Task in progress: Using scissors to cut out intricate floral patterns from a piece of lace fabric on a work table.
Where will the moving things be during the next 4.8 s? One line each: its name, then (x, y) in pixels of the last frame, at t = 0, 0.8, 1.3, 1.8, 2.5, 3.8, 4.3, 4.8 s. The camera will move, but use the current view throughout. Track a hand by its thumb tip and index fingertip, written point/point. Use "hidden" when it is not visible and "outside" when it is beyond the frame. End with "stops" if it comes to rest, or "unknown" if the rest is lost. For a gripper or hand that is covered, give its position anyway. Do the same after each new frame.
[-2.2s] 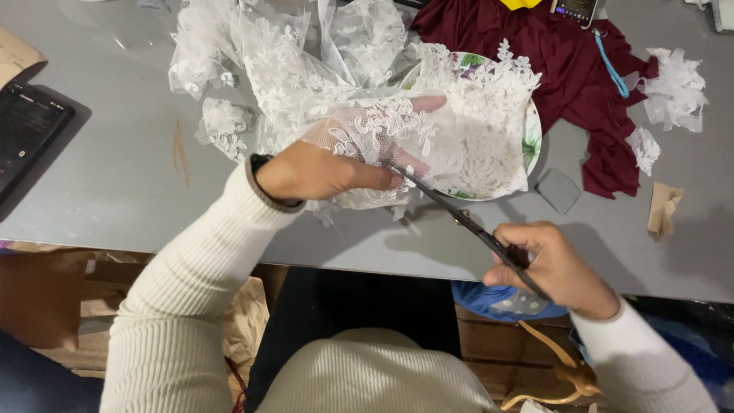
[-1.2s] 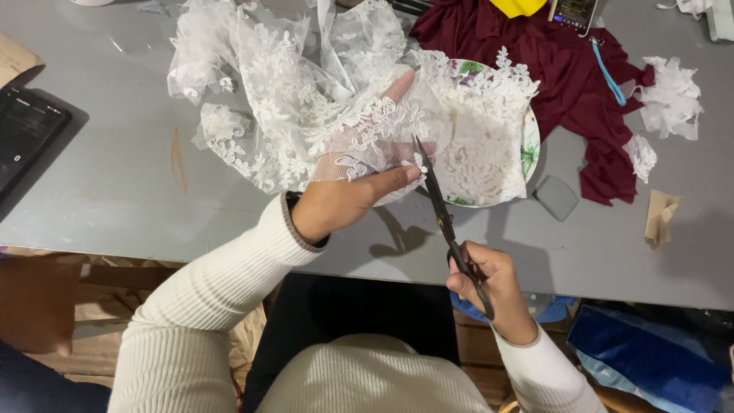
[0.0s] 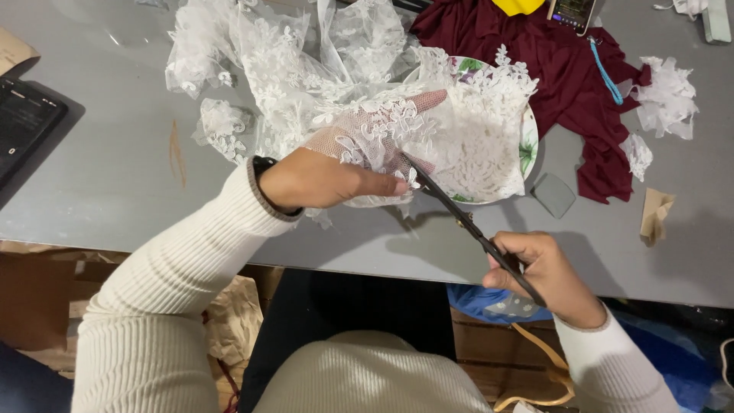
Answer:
black tailor's scissors: (466, 220) (453, 215) (443, 221) (453, 209) (445, 209) (449, 216) (444, 218) (441, 224)
large white floral lace fabric: (321, 106) (308, 93) (306, 95) (304, 94) (299, 95) (297, 96) (300, 92) (308, 93)
left hand: (408, 186)/(437, 134) (393, 175)/(391, 86) (383, 187)/(405, 88) (367, 187)/(406, 112) (363, 196)/(407, 115) (351, 204)/(410, 112) (362, 193)/(402, 90) (369, 197)/(408, 92)
right hand: (478, 279)/(499, 279) (461, 269)/(478, 277) (452, 275)/(455, 262) (472, 262)/(487, 250) (476, 267)/(503, 249) (482, 271)/(525, 236) (472, 274)/(491, 265) (457, 277)/(485, 269)

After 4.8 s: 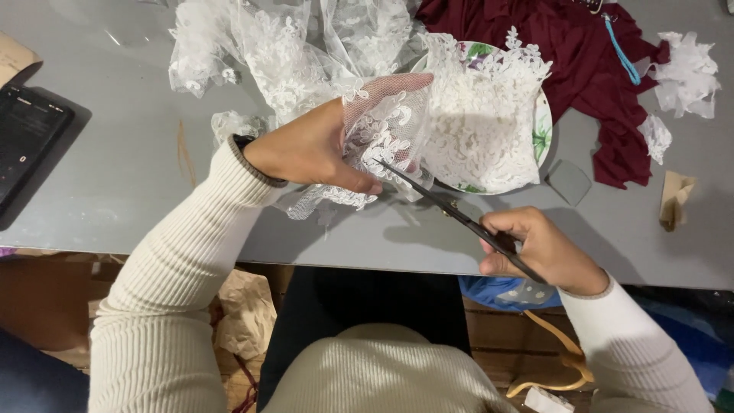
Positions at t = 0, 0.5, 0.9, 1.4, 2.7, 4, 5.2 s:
black tailor's scissors: (456, 215) (455, 210) (514, 216) (456, 245) (464, 230) (459, 219) (464, 229)
large white floral lace fabric: (319, 86) (317, 86) (320, 78) (335, 113) (332, 121) (331, 125) (328, 128)
left hand: (384, 190)/(423, 80) (389, 184)/(419, 75) (351, 91)/(337, 40) (360, 156)/(376, 152) (388, 183)/(386, 127) (426, 180)/(392, 126) (425, 183)/(399, 120)
right hand: (475, 269)/(503, 259) (470, 267)/(498, 259) (497, 286)/(530, 272) (443, 302)/(486, 293) (442, 270)/(475, 274) (435, 266)/(476, 266) (462, 286)/(478, 274)

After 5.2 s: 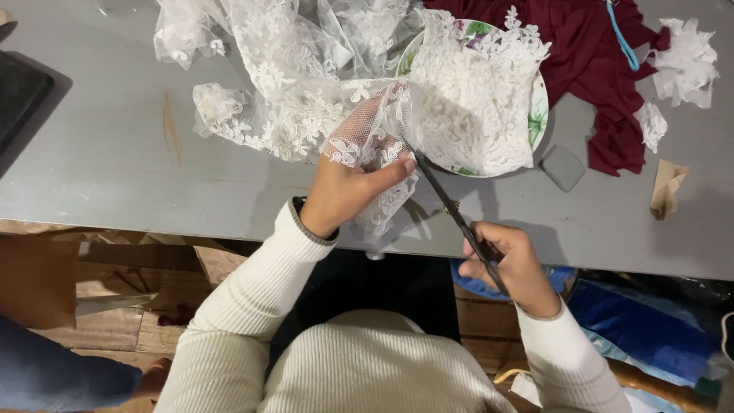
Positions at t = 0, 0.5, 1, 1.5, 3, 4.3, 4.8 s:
black tailor's scissors: (454, 212) (449, 209) (461, 194) (438, 204) (452, 213) (433, 207) (432, 204)
large white floral lace fabric: (315, 101) (316, 102) (316, 83) (309, 89) (303, 84) (318, 84) (317, 86)
left hand: (414, 160)/(390, 95) (409, 167)/(397, 105) (384, 150)/(362, 99) (373, 162)/(383, 91) (371, 190)/(430, 122) (405, 169)/(402, 80) (404, 156)/(385, 91)
right hand: (450, 268)/(467, 257) (447, 263)/(464, 256) (460, 245)/(476, 253) (445, 257)/(462, 268) (479, 274)/(513, 256) (436, 270)/(446, 266) (435, 268)/(444, 263)

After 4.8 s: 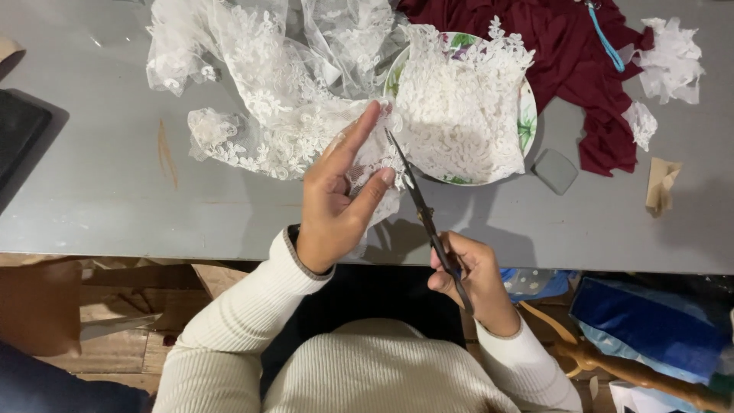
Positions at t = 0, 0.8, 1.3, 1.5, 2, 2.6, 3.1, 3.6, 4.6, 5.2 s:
black tailor's scissors: (425, 216) (423, 217) (422, 217) (421, 217) (423, 217) (455, 185) (458, 199) (460, 194) (438, 202) (463, 224)
large white floral lace fabric: (304, 109) (303, 113) (304, 113) (303, 114) (303, 112) (301, 116) (295, 127) (303, 117) (301, 122) (290, 111)
left hand: (393, 172)/(370, 111) (393, 171)/(361, 118) (393, 172)/(365, 119) (393, 172)/(363, 121) (393, 175)/(363, 122) (296, 141)/(359, 157) (347, 169)/(383, 168) (335, 182)/(401, 208) (336, 185)/(363, 177) (359, 146)/(340, 117)
right hand: (430, 280)/(441, 273) (428, 281)/(433, 277) (426, 279)/(428, 278) (419, 278)/(428, 279) (418, 279)/(431, 280) (459, 225)/(499, 210) (468, 251)/(509, 222) (462, 246)/(508, 232) (452, 250)/(478, 230) (445, 275)/(476, 255)

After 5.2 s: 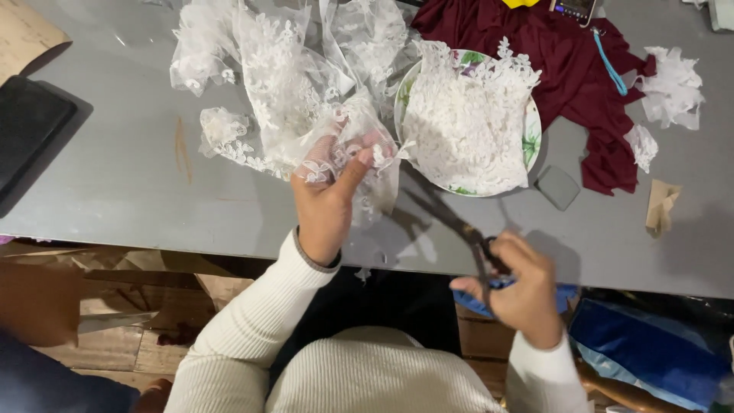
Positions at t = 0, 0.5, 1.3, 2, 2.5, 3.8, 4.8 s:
black tailor's scissors: (468, 233) (457, 222) (443, 211) (450, 216) (454, 216) (436, 214) (442, 222)
left hand: (373, 152)/(357, 123) (394, 156)/(361, 118) (406, 172)/(372, 142) (417, 160)/(389, 134) (421, 167)/(388, 128) (365, 171)/(342, 156) (383, 198)/(402, 116)
right hand: (449, 282)/(480, 264) (440, 268)/(471, 265) (420, 255)/(456, 259) (428, 261)/(462, 263) (439, 262)/(470, 269) (444, 259)/(461, 273) (472, 277)/(475, 275)

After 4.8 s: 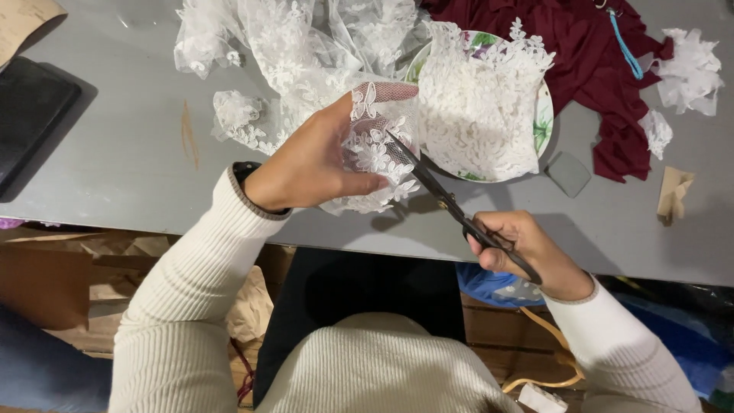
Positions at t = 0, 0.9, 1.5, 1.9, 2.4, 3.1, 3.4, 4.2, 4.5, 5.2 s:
large white floral lace fabric: (321, 94) (321, 84) (321, 81) (322, 84) (327, 89) (331, 91) (331, 93) (332, 86) stops
left hand: (392, 180)/(413, 94) (393, 183)/(431, 97) (399, 184)/(439, 90) (392, 184)/(444, 99) (413, 180)/(431, 76) (419, 184)/(441, 83) (416, 186)/(448, 86) (411, 142)/(416, 67) (408, 143)/(399, 64) (411, 155)/(410, 74)
right hand: (481, 260)/(483, 259) (484, 264)/(511, 259) (485, 266)/(509, 257) (490, 270)/(519, 259) (474, 279)/(477, 270) (468, 276)/(481, 273) (478, 276)/(491, 269) (463, 264)/(478, 262) (471, 274)/(471, 265) (460, 264)/(475, 263)

